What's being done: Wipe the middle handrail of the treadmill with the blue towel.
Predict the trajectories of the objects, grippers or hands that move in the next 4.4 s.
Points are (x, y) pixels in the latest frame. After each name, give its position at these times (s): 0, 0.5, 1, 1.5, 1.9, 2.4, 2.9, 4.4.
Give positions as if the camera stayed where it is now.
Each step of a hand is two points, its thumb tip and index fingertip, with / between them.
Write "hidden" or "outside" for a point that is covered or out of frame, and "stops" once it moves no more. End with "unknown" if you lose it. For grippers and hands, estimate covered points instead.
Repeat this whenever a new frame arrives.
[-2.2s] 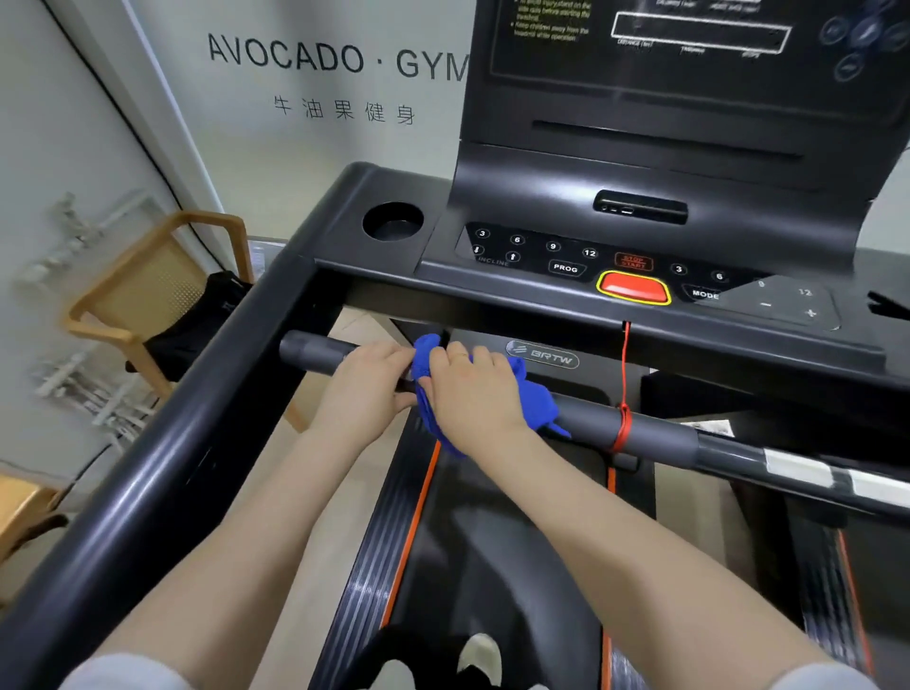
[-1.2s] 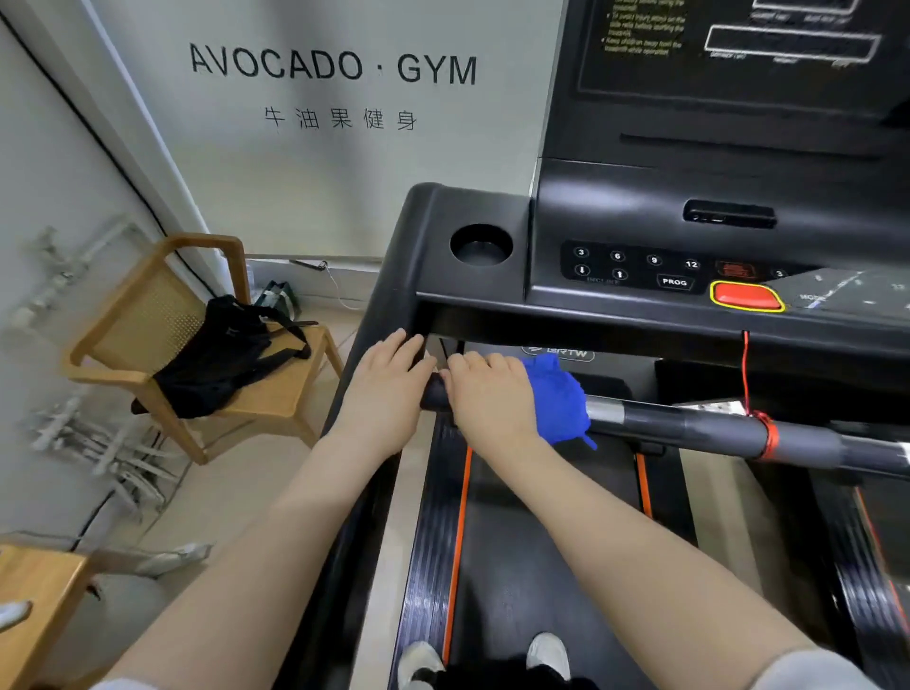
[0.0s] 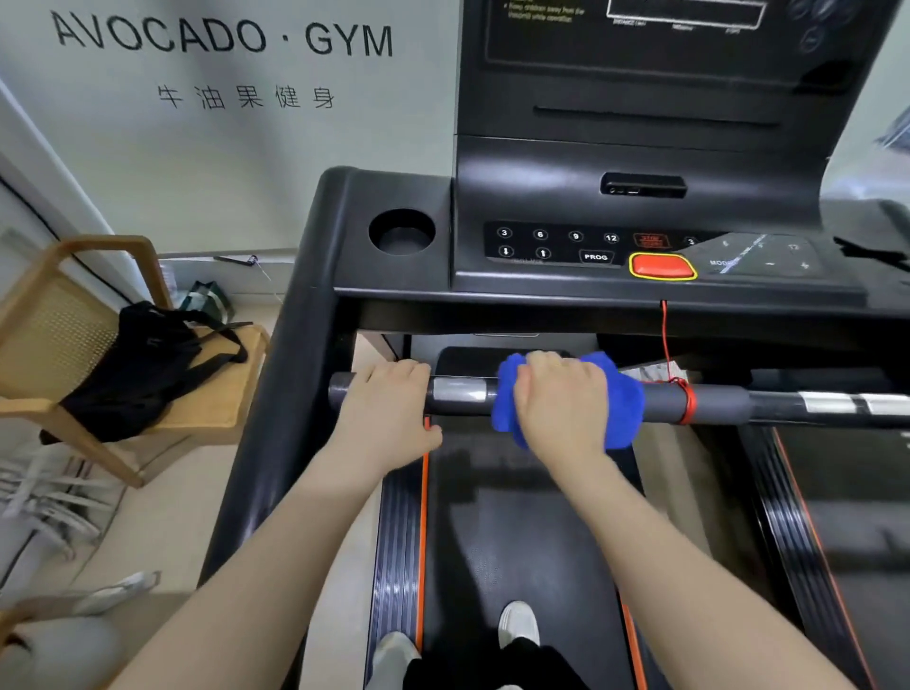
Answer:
blue microfiber towel: (572, 401) (607, 399) (516, 394) (703, 383) (751, 417) (730, 396) (816, 413) (751, 398)
left hand: (435, 417)/(429, 375) (445, 406)/(436, 362) (425, 393)/(424, 350) (549, 405)/(540, 358) (662, 418)/(639, 363) (635, 419)/(614, 354) (647, 411)/(621, 371) (654, 411)/(633, 369)
right hand: (533, 369)/(535, 392) (583, 364)/(605, 386) (486, 380)/(494, 392) (711, 341)/(719, 353) (732, 411)/(710, 400) (713, 349)/(709, 359) (714, 381)/(719, 405) (692, 376)/(691, 393)

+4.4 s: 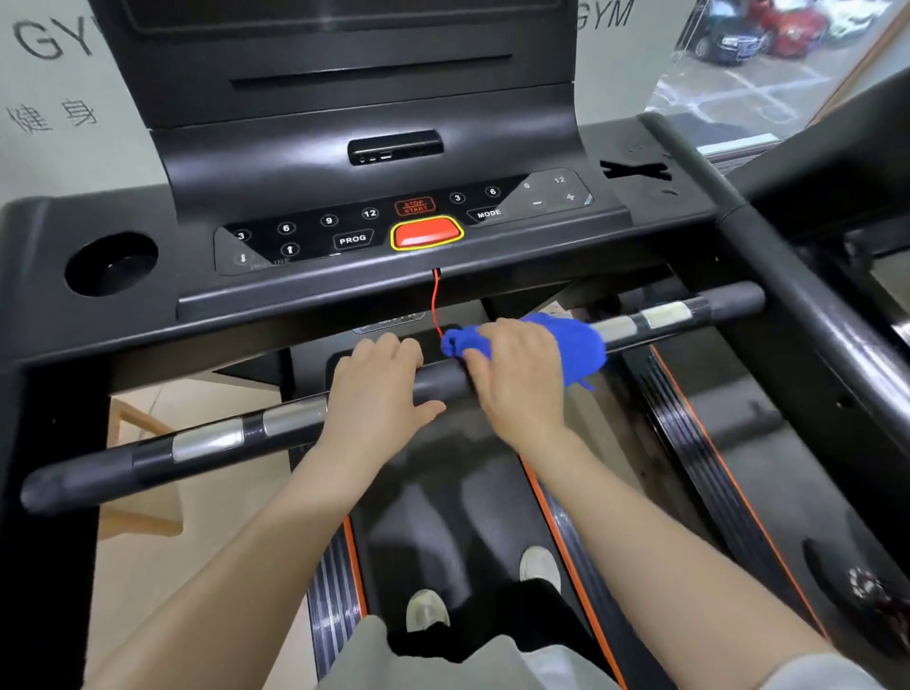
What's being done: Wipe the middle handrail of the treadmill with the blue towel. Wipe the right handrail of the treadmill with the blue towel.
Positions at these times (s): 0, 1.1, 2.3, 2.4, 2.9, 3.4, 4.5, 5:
blue microfiber towel: (537, 349) (670, 303) (724, 295) (720, 297) (640, 313) (708, 265) (629, 158) (667, 137)
left hand: (447, 392)/(420, 352) (554, 355)/(527, 326) (640, 343)/(611, 305) (635, 343)/(612, 302) (572, 319)/(572, 263) (612, 245)/(625, 211) (630, 189)/(598, 138) (640, 184)/(594, 140)
right hand: (475, 344)/(489, 358) (628, 303)/(640, 315) (682, 268)/(695, 291) (699, 302)/(696, 310) (594, 326)/(587, 323) (704, 227)/(716, 254) (599, 167)/(587, 137) (659, 143)/(661, 128)

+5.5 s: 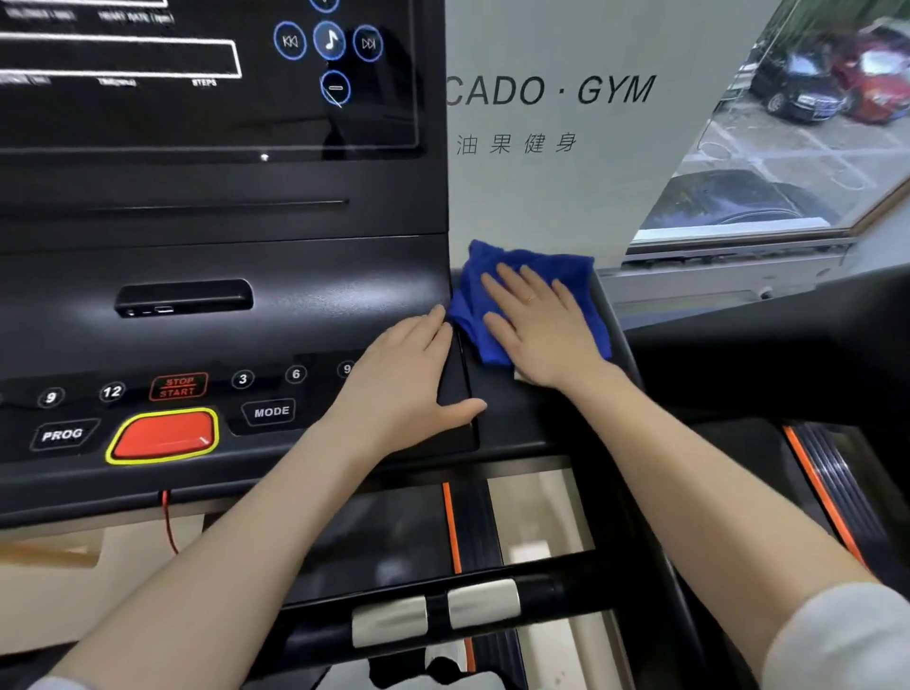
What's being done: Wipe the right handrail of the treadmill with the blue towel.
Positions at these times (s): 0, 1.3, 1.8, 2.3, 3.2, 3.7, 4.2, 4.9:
blue microfiber towel: (526, 302) (539, 341) (581, 361) (532, 331) (562, 293) (570, 296) (578, 360) (611, 425)
left hand: (489, 396)/(453, 306) (488, 394)/(454, 307) (487, 390)/(453, 306) (483, 391)/(451, 308) (484, 391)/(501, 327) (556, 437)/(529, 346) (557, 438)/(527, 345) (534, 476)/(530, 405)
right hand: (490, 311)/(487, 272) (485, 361)/(490, 347) (540, 376)/(552, 352) (526, 364)/(530, 351) (564, 313)/(562, 273) (551, 330)/(554, 322) (572, 357)/(567, 328) (607, 414)/(629, 353)

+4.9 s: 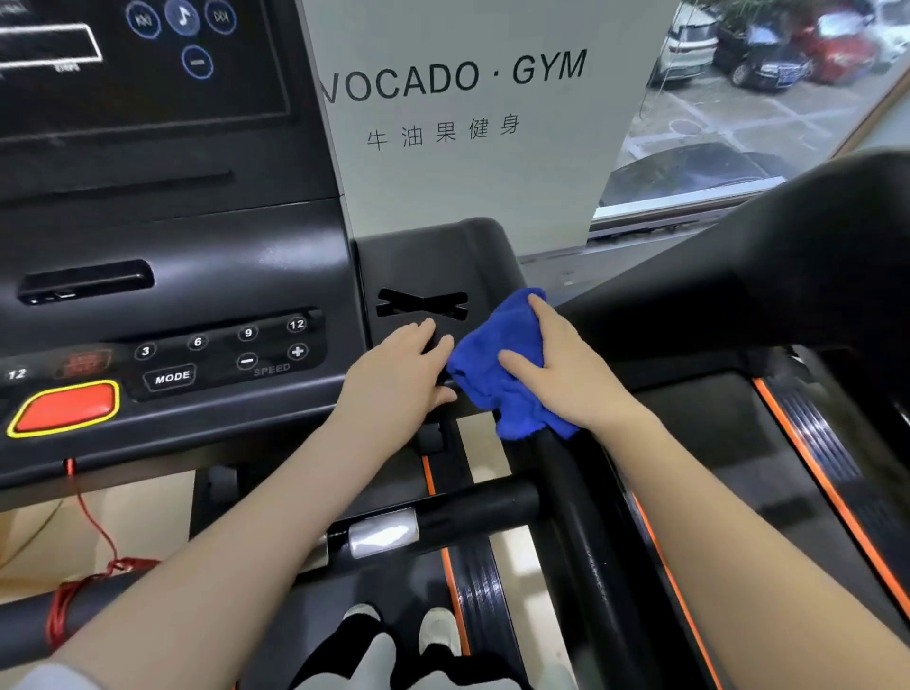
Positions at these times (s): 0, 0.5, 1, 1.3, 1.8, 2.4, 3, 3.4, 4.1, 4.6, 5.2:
blue microfiber towel: (513, 363) (552, 391) (525, 397) (517, 409) (539, 442) (631, 573) (589, 587) (584, 606) (658, 686) outside outside
left hand: (443, 418)/(436, 353) (456, 380)/(449, 323) (443, 402)/(454, 338) (443, 519)/(421, 498) (442, 514)/(448, 488) (451, 503)/(448, 479) (452, 509)/(450, 469) (449, 511)/(453, 466) (452, 508)/(450, 467) outside/(589, 653) outside
right hand: (504, 351)/(526, 293) (543, 378)/(553, 409) (517, 417)/(524, 367) (454, 449)/(496, 456) (551, 483)/(564, 421) (616, 545)/(629, 594) (556, 642)/(545, 567) (585, 659)/(585, 580) outside/(698, 658) outside outside

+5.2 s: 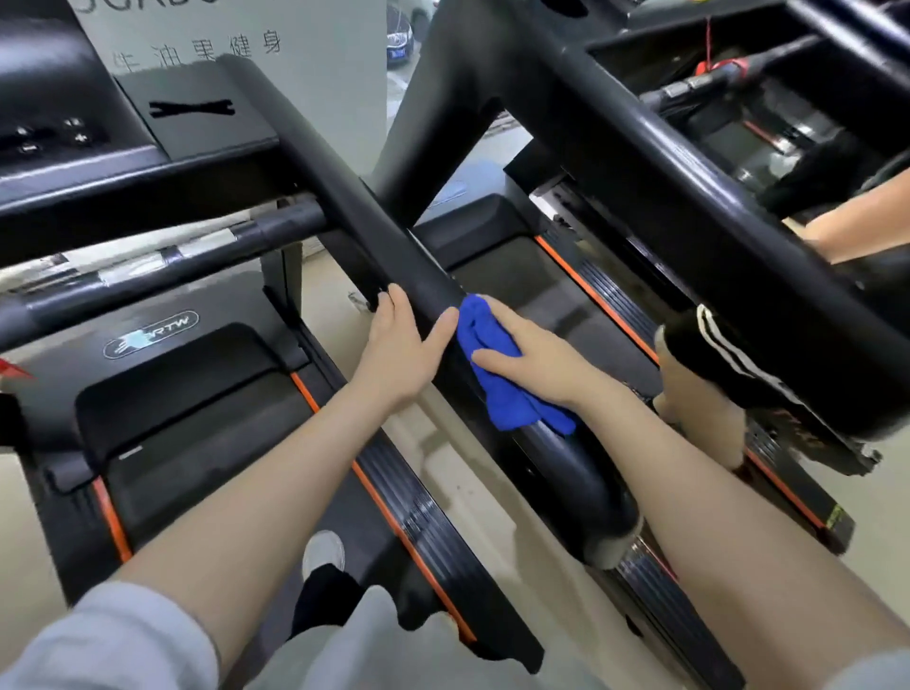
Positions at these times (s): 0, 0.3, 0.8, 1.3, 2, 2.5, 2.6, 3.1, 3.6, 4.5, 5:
blue microfiber towel: (503, 367) (599, 448) (628, 482) (498, 367) (405, 275) (337, 203) (327, 201) (325, 193) (375, 252) (410, 326) (429, 313)
left hand: (455, 307)/(403, 301) (458, 303)/(395, 292) (497, 394)/(459, 385) (407, 357)/(433, 348) (258, 256)/(275, 238) (235, 257)/(219, 236) (237, 256)/(220, 234) (238, 254)/(221, 235) (237, 250)/(217, 236) (245, 265)/(234, 227) (379, 347)/(386, 294)
right hand: (471, 351)/(468, 291) (546, 434)/(536, 397) (604, 440)/(585, 451) (465, 407)/(446, 363) (373, 297)/(345, 267) (279, 222)/(280, 194) (267, 235)/(263, 200) (319, 215)/(297, 211) (361, 293)/(348, 261) (430, 348)/(427, 371) (420, 357)/(410, 322)

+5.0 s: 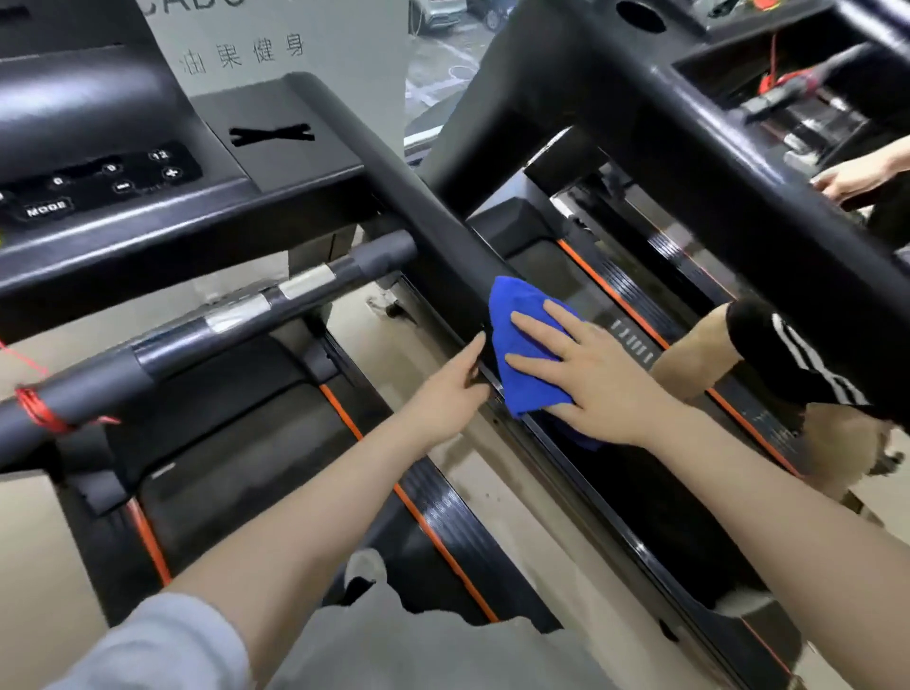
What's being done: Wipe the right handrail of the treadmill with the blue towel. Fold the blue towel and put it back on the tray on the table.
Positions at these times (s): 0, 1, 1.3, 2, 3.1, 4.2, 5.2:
blue microfiber towel: (539, 351) (719, 511) (753, 526) (727, 530) (511, 340) outside hidden
left hand: (486, 386)/(485, 329) (662, 487)/(590, 450) (681, 488)/(628, 471) (630, 470)/(635, 471) (460, 376)/(488, 392) outside unknown
right hand: (535, 398)/(514, 359) (720, 482)/(719, 475) (747, 488)/(736, 510) (704, 574)/(678, 539) (517, 411)/(505, 395) outside unknown

